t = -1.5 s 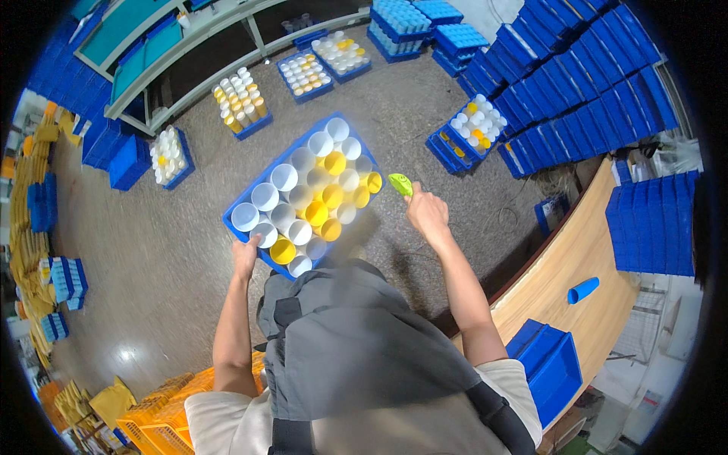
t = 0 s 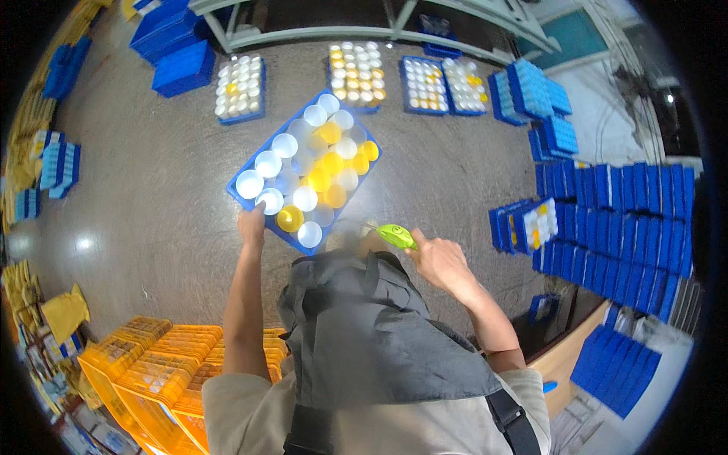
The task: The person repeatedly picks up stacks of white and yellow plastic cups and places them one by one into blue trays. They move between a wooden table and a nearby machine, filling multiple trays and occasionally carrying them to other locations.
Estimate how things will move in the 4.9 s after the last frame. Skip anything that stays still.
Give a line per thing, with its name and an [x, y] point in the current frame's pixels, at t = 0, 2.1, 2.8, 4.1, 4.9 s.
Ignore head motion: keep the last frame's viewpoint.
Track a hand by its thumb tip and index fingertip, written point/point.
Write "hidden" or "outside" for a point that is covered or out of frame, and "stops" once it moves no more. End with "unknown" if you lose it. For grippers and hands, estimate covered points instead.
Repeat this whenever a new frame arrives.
blue tray of white and yellow cups: [305, 173] outside stops
blue tray of white and yellow cups: hidden hidden outside outside [416, 227]
green air blow gun: [397, 235] [319, 29] [366, 262] [313, 386] [407, 326]
left hand: [263, 203]/[262, 209] [264, 22]/[264, 23] [381, 104]/[373, 106] [420, 427]/[417, 418] [370, 185]/[361, 182]
right hand: [410, 252]/[419, 243] [307, 34]/[330, 34] [359, 244]/[365, 250] [316, 376]/[315, 382] [394, 327]/[405, 319]

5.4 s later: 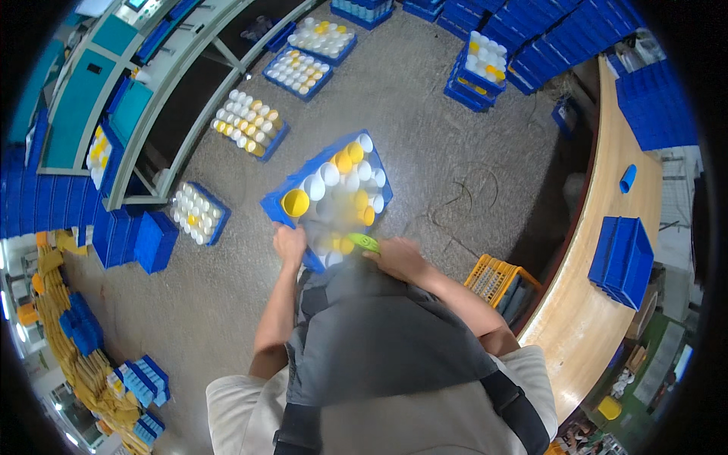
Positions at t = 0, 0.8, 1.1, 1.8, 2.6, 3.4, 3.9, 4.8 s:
blue tray of white and yellow cups: [330, 199] [359, 216] [363, 214] [363, 226] [320, 246] [251, 224] [236, 215] [197, 218]
green air blow gun: [364, 241] [430, 222] [466, 195] [445, 210] [345, 261] [302, 211] [308, 164] [228, 210]
left hand: [299, 226]/[274, 224] [319, 257]/[307, 254] [316, 264]/[309, 263] [320, 272]/[314, 272] [303, 275]/[275, 280] [245, 269]/[249, 275] [229, 270]/[229, 266] [201, 259]/[206, 261]
right hand: [367, 256]/[381, 250] [432, 235]/[443, 234] [462, 207]/[476, 209] [446, 226]/[459, 223] [351, 278]/[369, 260] [303, 223]/[324, 217] [305, 176]/[330, 172] [227, 216]/[246, 201]

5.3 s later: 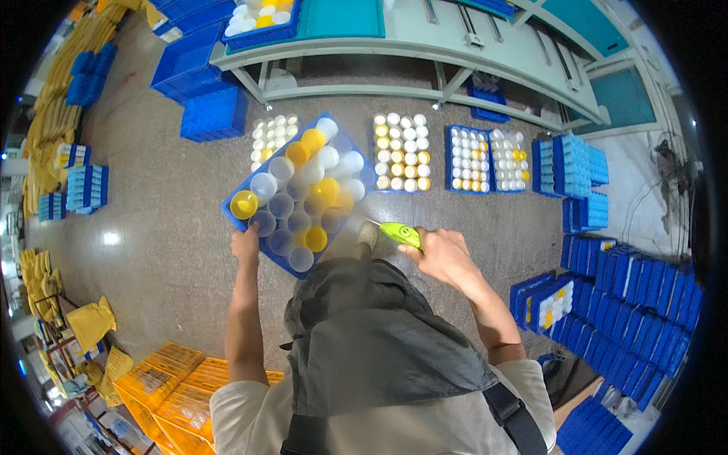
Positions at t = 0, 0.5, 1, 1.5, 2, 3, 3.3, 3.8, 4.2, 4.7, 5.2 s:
blue tray of white and yellow cups: [298, 193] [284, 140] [339, 39] outside outside outside outside outside hidden hidden hidden
green air blow gun: [402, 234] [413, 124] [439, 142] [431, 155] [414, 121] [382, 136] [399, 304] [374, 290] [415, 444] outside [519, 440]
left hand: [255, 225]/[249, 231] [223, 175]/[224, 174] [314, 69]/[319, 77] [349, 58]/[348, 66] outside [430, 71]/[438, 74] [350, 227]/[354, 237] [362, 304]/[367, 313] [456, 362]/[454, 360] [475, 399]/[476, 393] [507, 450]/[505, 447]
right hand: [401, 249]/[418, 243] [413, 128]/[432, 136] [426, 130]/[440, 144] [424, 144]/[434, 158] [408, 107]/[416, 120] [377, 127]/[389, 134] [404, 297]/[407, 291] [361, 310]/[364, 308] [410, 436]/[412, 437] outside [476, 451]/[478, 448]

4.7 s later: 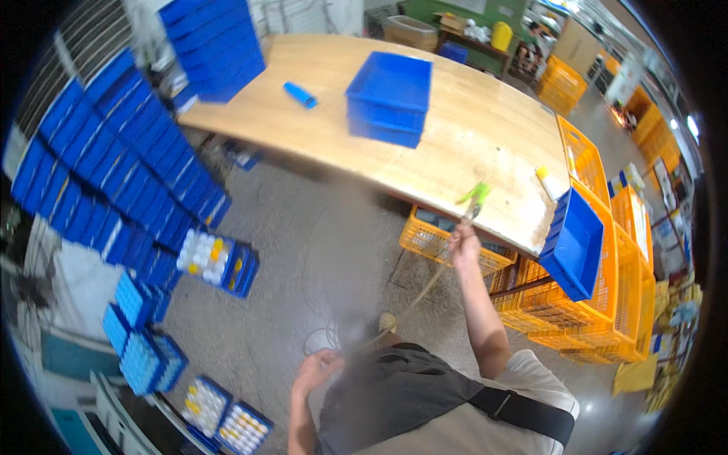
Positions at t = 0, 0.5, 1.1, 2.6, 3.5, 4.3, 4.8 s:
green air blow gun: [477, 196] [300, 185] [316, 114] stops
blue plastic tray: [391, 89] [391, 89] [401, 97] [471, 188] [499, 168] stops
short stack of white and yellow cups: [548, 182] [548, 182] [548, 182] [529, 176] [549, 167] stops
empty orange crate: [597, 256] [597, 256] [597, 256] [597, 256] [597, 256] [597, 256] [573, 262]
left hand: [340, 361]/[335, 355] [322, 193]/[324, 193] [350, 115]/[344, 112] [451, 178]/[434, 166] [532, 158]/[531, 155] [533, 153]/[520, 155] [578, 240]/[577, 241]
right hand: [465, 222]/[462, 219] [373, 255]/[367, 245] [448, 112]/[449, 113] [530, 169]/[526, 174] [566, 181]/[571, 176] [587, 294]/[595, 294] [579, 320]/[573, 323]

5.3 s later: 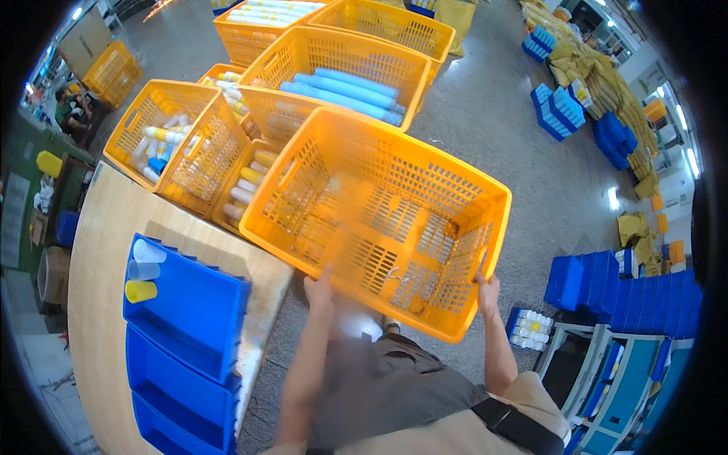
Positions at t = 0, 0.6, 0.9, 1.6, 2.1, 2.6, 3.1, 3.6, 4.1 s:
empty orange crate: [378, 222] [499, 263] [478, 217] [434, 181] stops
orange crate of mixed cups: [173, 142] [173, 142] [173, 142] [173, 142] [174, 138] [180, 137] [236, 161] [276, 177] [272, 176]
long stack of white and yellow cups: [167, 135] [167, 135] [167, 135] [167, 135] [167, 135] [167, 135] [167, 135] [167, 135] [271, 166]
left hand: [329, 269]/[326, 269] [463, 267]/[458, 260] [457, 211]/[445, 199] [199, 222]/[183, 227] [204, 227]/[188, 228] [203, 230]/[186, 228] [195, 239]/[187, 234] [265, 237]/[246, 234] [289, 263]/[282, 260]
right hand: [478, 274]/[476, 276] [540, 338]/[536, 338] [498, 267]/[495, 270] [296, 186]/[300, 183] [194, 164]/[195, 152] [213, 154]/[216, 149] [302, 195]/[304, 195] [349, 221]/[348, 207] [318, 206]/[319, 191]

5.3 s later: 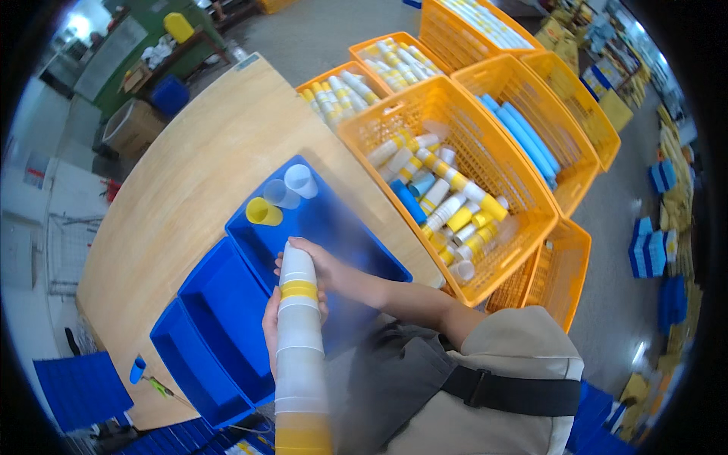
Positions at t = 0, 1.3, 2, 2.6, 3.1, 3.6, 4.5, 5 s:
long stack of white and yellow cups: [300, 347] [306, 336] [314, 347] [328, 358] [340, 356] [339, 364] [379, 373] [375, 364]
yellow plastic cup: hidden hidden [288, 232] [288, 216] stops
translucent plastic cup: hidden hidden hidden hidden hidden hidden [336, 269] [343, 243]
left hand: [274, 286]/[307, 277] [254, 266]/[285, 267] [265, 264]/[290, 269] [269, 301]/[297, 302] [276, 287]/[309, 284] [274, 311]/[304, 311] [315, 326]/[343, 315] [319, 334]/[342, 326]
right hand: [292, 235]/[283, 247] [281, 225]/[276, 240] [284, 226]/[279, 241] [284, 248]/[278, 265] [315, 237]/[299, 260] [295, 262]/[282, 279] [338, 251]/[327, 272] [327, 274]/[319, 298]

